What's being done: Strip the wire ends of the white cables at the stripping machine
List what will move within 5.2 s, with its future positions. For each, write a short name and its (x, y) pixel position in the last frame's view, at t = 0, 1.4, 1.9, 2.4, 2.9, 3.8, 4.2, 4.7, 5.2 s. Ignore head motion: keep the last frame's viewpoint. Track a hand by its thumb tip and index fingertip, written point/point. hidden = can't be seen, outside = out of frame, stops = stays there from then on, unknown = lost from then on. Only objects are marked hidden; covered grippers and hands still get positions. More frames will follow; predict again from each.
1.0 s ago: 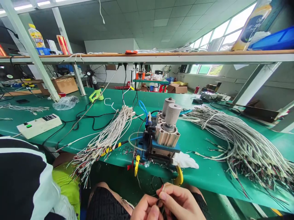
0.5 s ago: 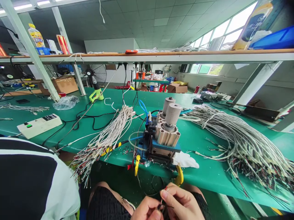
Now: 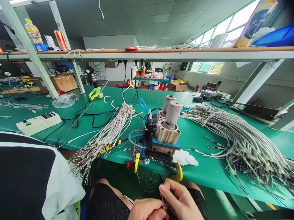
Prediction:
white cable with colored wire ends: (163, 202) (161, 196) (163, 209) (161, 201) (162, 208) (161, 203) (167, 217) (161, 201) (160, 200)
right hand: (160, 186)/(167, 200) (158, 192)/(160, 200) (165, 204)/(167, 212) (162, 191)/(163, 203) (161, 200)/(163, 209) (159, 196)/(157, 207) (164, 202)/(170, 212) (162, 188)/(164, 201) (161, 194)/(158, 202)

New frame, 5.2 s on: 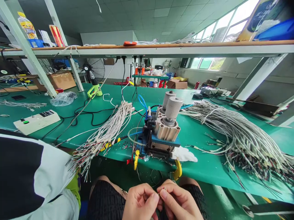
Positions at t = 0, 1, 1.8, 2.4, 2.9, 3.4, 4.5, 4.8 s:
white cable with colored wire ends: (159, 196) (159, 190) (163, 200) (159, 183) (157, 174) (156, 171) (154, 158) (154, 157)
left hand: (161, 192)/(160, 206) (160, 193)/(161, 206) (166, 201)/(163, 212) (159, 180)/(163, 195) (161, 178)/(162, 183) (158, 173)/(157, 176) (157, 159)/(156, 162) (157, 159)/(156, 162)
right hand: (160, 190)/(157, 198) (160, 183)/(158, 195) (158, 190)/(163, 197) (157, 170)/(163, 180) (157, 164)/(159, 175) (155, 164)/(157, 172) (155, 154)/(157, 163) (155, 153)/(159, 164)

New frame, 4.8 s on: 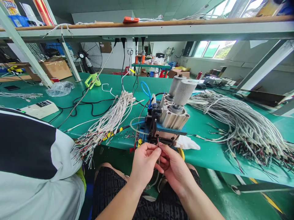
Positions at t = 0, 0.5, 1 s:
white cable with colored wire ends: (158, 145) (158, 147) (159, 162)
left hand: (162, 147)/(160, 150) (162, 146)/(160, 150) (161, 164)/(160, 168)
right hand: (160, 141)/(163, 151) (160, 141)/(162, 151) (159, 156)/(159, 164)

